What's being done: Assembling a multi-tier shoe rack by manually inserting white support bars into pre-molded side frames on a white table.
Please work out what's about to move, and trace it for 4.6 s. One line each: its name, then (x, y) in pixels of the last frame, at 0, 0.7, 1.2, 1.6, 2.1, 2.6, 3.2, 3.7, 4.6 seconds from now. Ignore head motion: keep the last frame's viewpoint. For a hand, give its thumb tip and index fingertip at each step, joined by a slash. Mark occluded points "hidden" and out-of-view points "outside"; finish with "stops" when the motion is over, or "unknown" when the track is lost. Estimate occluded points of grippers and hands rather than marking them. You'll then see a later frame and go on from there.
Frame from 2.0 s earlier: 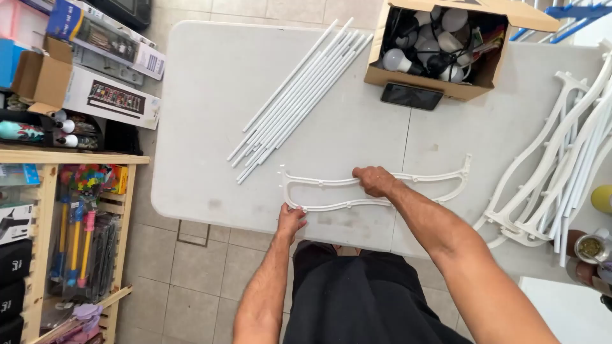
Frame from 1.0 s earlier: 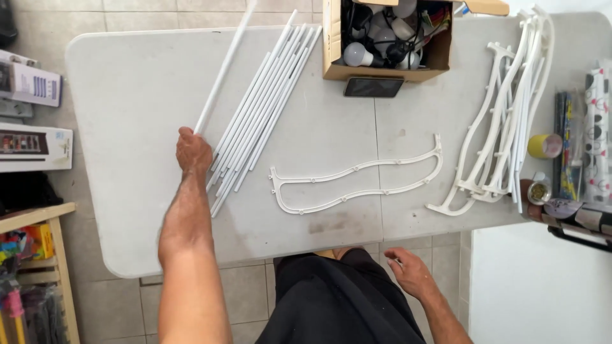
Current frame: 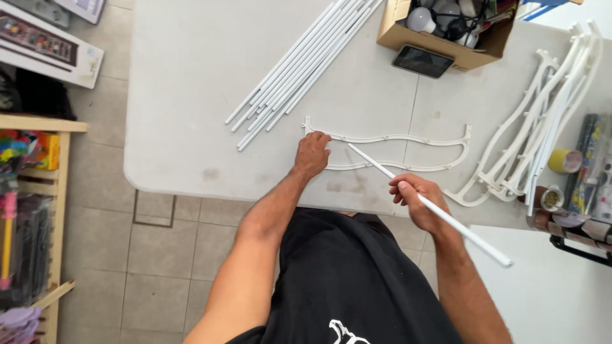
white support bar: (423, 200) (396, 185) (388, 178) (395, 135) (400, 129) (394, 131) stops
white support bar: hidden hidden hidden hidden hidden (281, 56) (356, 145) (410, 225) (373, 223)
left hand: (328, 152)/(330, 140) (342, 138)/(343, 134) (342, 139)/(345, 135) (343, 139)/(345, 135) (343, 136)/(344, 133) (241, 112)/(240, 105) (264, 149)/(270, 153) (306, 155)/(310, 147) (324, 168)/(327, 163)
right hand: (402, 184)/(390, 183) (378, 168)/(368, 171) (370, 161)/(361, 167) (369, 127)/(365, 140) (373, 121)/(368, 134) (367, 186)/(374, 172) (340, 213)/(348, 172) (374, 205)/(361, 207) (348, 199)/(341, 203)

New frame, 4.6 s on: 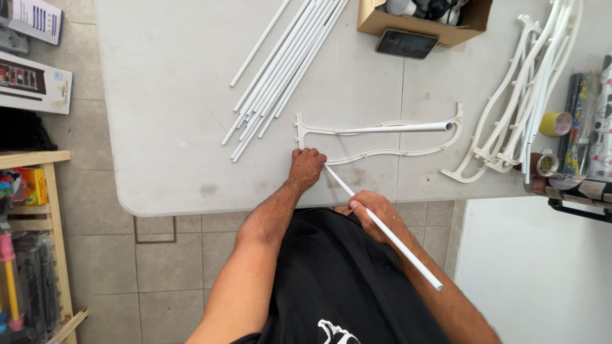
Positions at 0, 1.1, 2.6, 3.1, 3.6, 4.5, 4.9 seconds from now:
white support bar: (382, 226) (362, 185) stops
white support bar: (265, 36) (265, 36) outside outside (572, 149) (485, 172) (476, 170)
left hand: (321, 167)/(323, 161) (318, 159)/(322, 160) (348, 213)/(378, 203) (424, 208)/(433, 209) (408, 157)/(417, 153) (376, 132)/(377, 127) (379, 130)/(375, 126)
right hand: (352, 201)/(346, 205) (330, 179)/(337, 167) outside/(593, 204) (593, 262)/(567, 213) (501, 171)/(478, 143) (425, 148)/(421, 158) (419, 151)/(422, 160)

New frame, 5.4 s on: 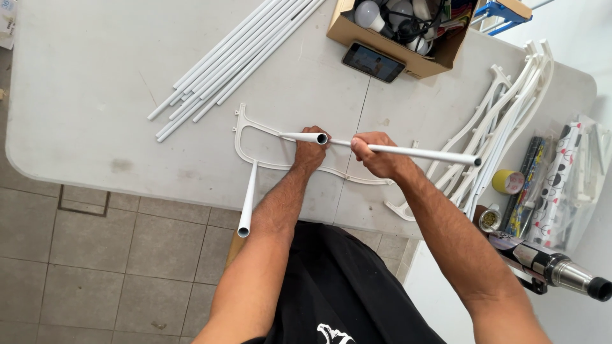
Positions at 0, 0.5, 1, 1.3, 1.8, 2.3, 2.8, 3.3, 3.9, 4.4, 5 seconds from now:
white support bar: (403, 151) (398, 144) (397, 144) (394, 143) (398, 156) (400, 158) (394, 165) (394, 162) (396, 156) stops
white support bar: hidden hidden hidden hidden hidden hidden hidden hidden (242, 22) (250, 16) (67, 80)
left hand: (328, 144)/(326, 140) (330, 145)/(326, 141) (329, 141)/(327, 144) (326, 140)/(326, 143) (327, 138)/(326, 142) (329, 144)/(326, 142) (332, 144)/(326, 142) (326, 153)/(326, 139) (180, 93)/(182, 86) (180, 84)/(185, 69) (145, 134)/(148, 131)
right hand: (354, 141)/(358, 158) (377, 150)/(363, 135) (377, 146)/(380, 141) (421, 137)/(421, 162) (402, 180)/(418, 182) (395, 155)/(395, 175) (365, 163)/(384, 171) (374, 148)/(366, 163) (329, 250)/(337, 237) (310, 278)/(318, 268) (321, 266)/(327, 252)

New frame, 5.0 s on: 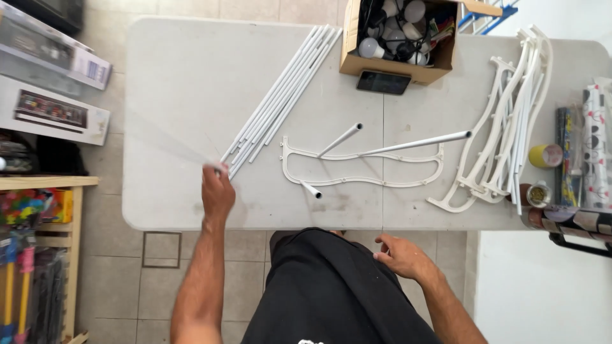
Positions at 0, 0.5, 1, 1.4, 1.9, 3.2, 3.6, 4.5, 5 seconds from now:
white support bar: (172, 141) (376, 247) (417, 235) (395, 229) (381, 227) (365, 165) (369, 168) (376, 182) (376, 182)
left hand: (222, 169)/(222, 168) (310, 256)/(313, 251) (339, 187)/(339, 177) (340, 182)/(342, 177) (340, 180)/(343, 179) (342, 182)/(341, 180) (342, 182)/(341, 180) (337, 183)/(339, 182) (242, 135)/(241, 129)
right hand: (375, 254)/(377, 243) (381, 298)/(356, 242) (398, 222)/(387, 220) (376, 214)/(368, 214) (360, 212)/(362, 217) (358, 164)/(365, 184) (355, 161)/(366, 178) (357, 182)/(368, 169) (360, 245)/(362, 234)

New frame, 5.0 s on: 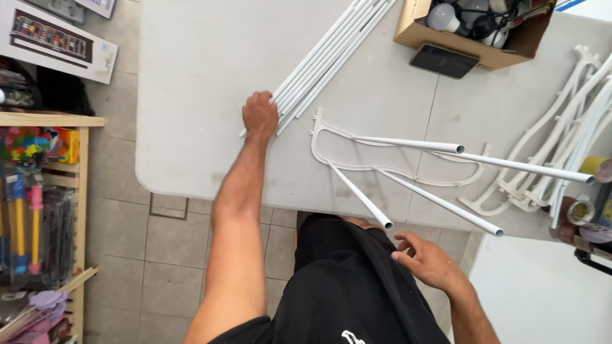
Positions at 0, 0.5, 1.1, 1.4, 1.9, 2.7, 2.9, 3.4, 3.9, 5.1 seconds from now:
white support bar: hidden hidden (309, 30) (139, 83) outside (558, 241) (551, 229) (539, 220) (572, 180) (552, 189)
white support bar: hidden hidden (316, 30) (195, 84) (601, 342) (458, 137) (452, 135) (448, 132) stops
left hand: (272, 105)/(271, 98) (287, 94)/(279, 85) (280, 88)/(277, 96) (257, 180)/(262, 172) outside/(410, 327) (427, 174)/(423, 174) (425, 175)/(419, 173) stops
right hand: (394, 254)/(394, 239) (402, 255)/(405, 245) (400, 258)/(402, 247) (387, 258)/(386, 239) outside/(542, 340) (534, 219)/(519, 216) (526, 211)/(511, 208) (512, 204)/(502, 204) (532, 168)/(521, 182) (533, 186)/(529, 188)

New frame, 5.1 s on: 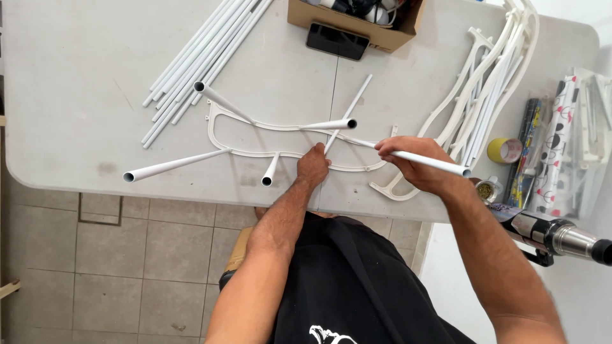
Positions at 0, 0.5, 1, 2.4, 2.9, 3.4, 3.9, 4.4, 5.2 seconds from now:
white support bar: (402, 154) (398, 151) (404, 148) (414, 144) stops
white support bar: (348, 114) (347, 113) (347, 113) (345, 144) (441, 254) (395, 235) (390, 183) (370, 194) (367, 199)
left hand: (328, 159)/(323, 156) (328, 160)/(322, 156) (327, 159)/(323, 157) (333, 193)/(321, 194) (350, 202)/(346, 197) (325, 169)/(330, 164) (329, 169)/(329, 164) stops
right hand: (386, 152)/(382, 154) (385, 152)/(378, 152) (384, 145)/(393, 150) (365, 205)/(373, 179) (362, 223)/(365, 228) (351, 206)/(363, 217) (345, 167)/(340, 187) (340, 181)/(355, 197) (364, 178)/(353, 202)

